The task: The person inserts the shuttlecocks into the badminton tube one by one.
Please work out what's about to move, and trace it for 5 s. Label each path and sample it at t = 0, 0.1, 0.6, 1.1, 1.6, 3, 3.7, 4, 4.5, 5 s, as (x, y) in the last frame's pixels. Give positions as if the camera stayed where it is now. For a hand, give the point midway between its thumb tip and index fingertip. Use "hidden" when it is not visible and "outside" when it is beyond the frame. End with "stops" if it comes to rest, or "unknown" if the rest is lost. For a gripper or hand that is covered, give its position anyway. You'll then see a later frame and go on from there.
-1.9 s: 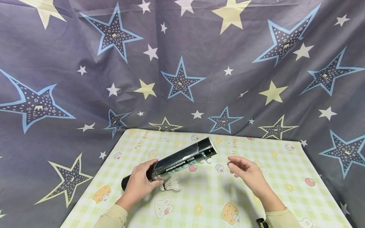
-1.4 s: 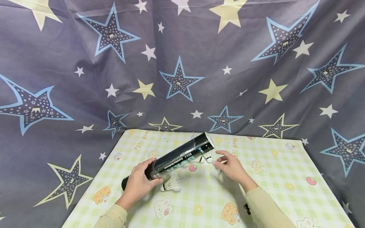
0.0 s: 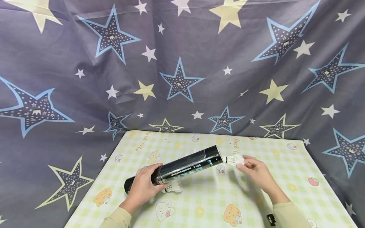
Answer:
white shuttlecock: (173, 187) (173, 187) (173, 187) (173, 187) (173, 187) (173, 187) (173, 187) (171, 187) (189, 185) (241, 152)
right hand: (234, 167) (239, 165) (227, 169) (226, 168) (223, 167) (212, 171) (191, 183) (173, 189) (191, 184) (241, 158)

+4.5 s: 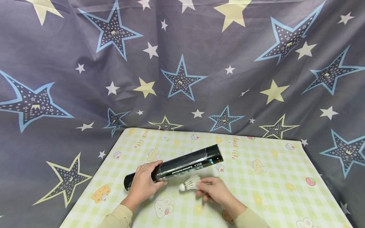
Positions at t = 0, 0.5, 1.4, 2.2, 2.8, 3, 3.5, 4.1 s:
black badminton tube: (174, 167) (174, 168) (174, 169) (174, 172) (175, 171) (175, 171) (175, 171) (162, 153)
white shuttlecock: (190, 184) (243, 151) (224, 155) (226, 161) (224, 158) (224, 159) hidden hidden
left hand: (161, 171) (161, 172) (161, 173) (161, 175) (161, 173) (161, 174) (162, 174) (149, 162)
right hand: (191, 182) (241, 157) (221, 162) (211, 172) (213, 169) (212, 170) (212, 170) (215, 164)

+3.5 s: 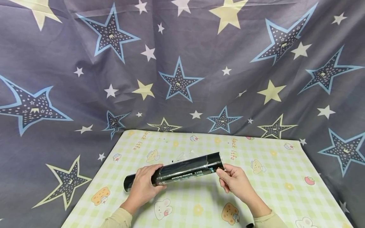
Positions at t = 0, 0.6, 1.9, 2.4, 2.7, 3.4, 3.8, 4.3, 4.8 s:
black badminton tube: (174, 172) (161, 154) (162, 161) (169, 172) (169, 174) (169, 176) (170, 177) (171, 177) (166, 166)
white shuttlecock: hidden (169, 170) (186, 175) (246, 161) (238, 161) (220, 163) (222, 167) (220, 168) hidden
left hand: (161, 175) (148, 163) (150, 167) (156, 175) (157, 177) (156, 178) (157, 179) (157, 180) (152, 171)
right hand: (210, 171) (213, 164) (186, 174) (246, 163) (239, 163) (216, 173) (209, 178) (205, 179) (219, 164)

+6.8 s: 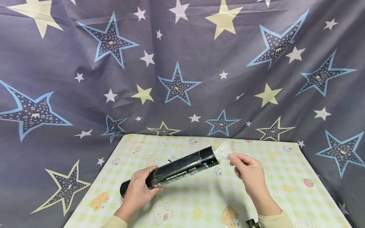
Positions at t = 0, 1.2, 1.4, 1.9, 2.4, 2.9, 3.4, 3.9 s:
black badminton tube: (170, 172) (169, 176) (169, 177) (164, 168) (158, 164) (160, 167) (162, 168) (166, 173)
white shuttlecock: (222, 151) (217, 162) hidden hidden hidden hidden hidden hidden
white shuttlecock: (173, 156) (173, 156) (173, 156) hidden hidden hidden (172, 175) (224, 156)
left hand: (156, 176) (156, 180) (156, 180) (151, 174) (146, 171) (148, 172) (149, 174) (154, 178)
right hand: (224, 155) (206, 173) (205, 175) (210, 159) (181, 157) (173, 160) (173, 164) (224, 157)

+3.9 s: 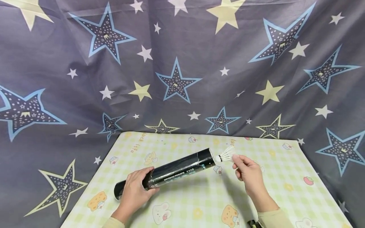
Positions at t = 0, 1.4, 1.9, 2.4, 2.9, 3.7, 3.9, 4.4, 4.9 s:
black badminton tube: (165, 173) (171, 180) (174, 180) (174, 181) (167, 171) (168, 171) (172, 172) (173, 170) (176, 161)
left hand: (152, 177) (157, 182) (160, 182) (160, 183) (153, 175) (156, 175) (159, 174) (162, 171) (167, 164)
right hand: (225, 156) (204, 180) (208, 179) (210, 184) (226, 167) (239, 173) (240, 175) (242, 178) (243, 179)

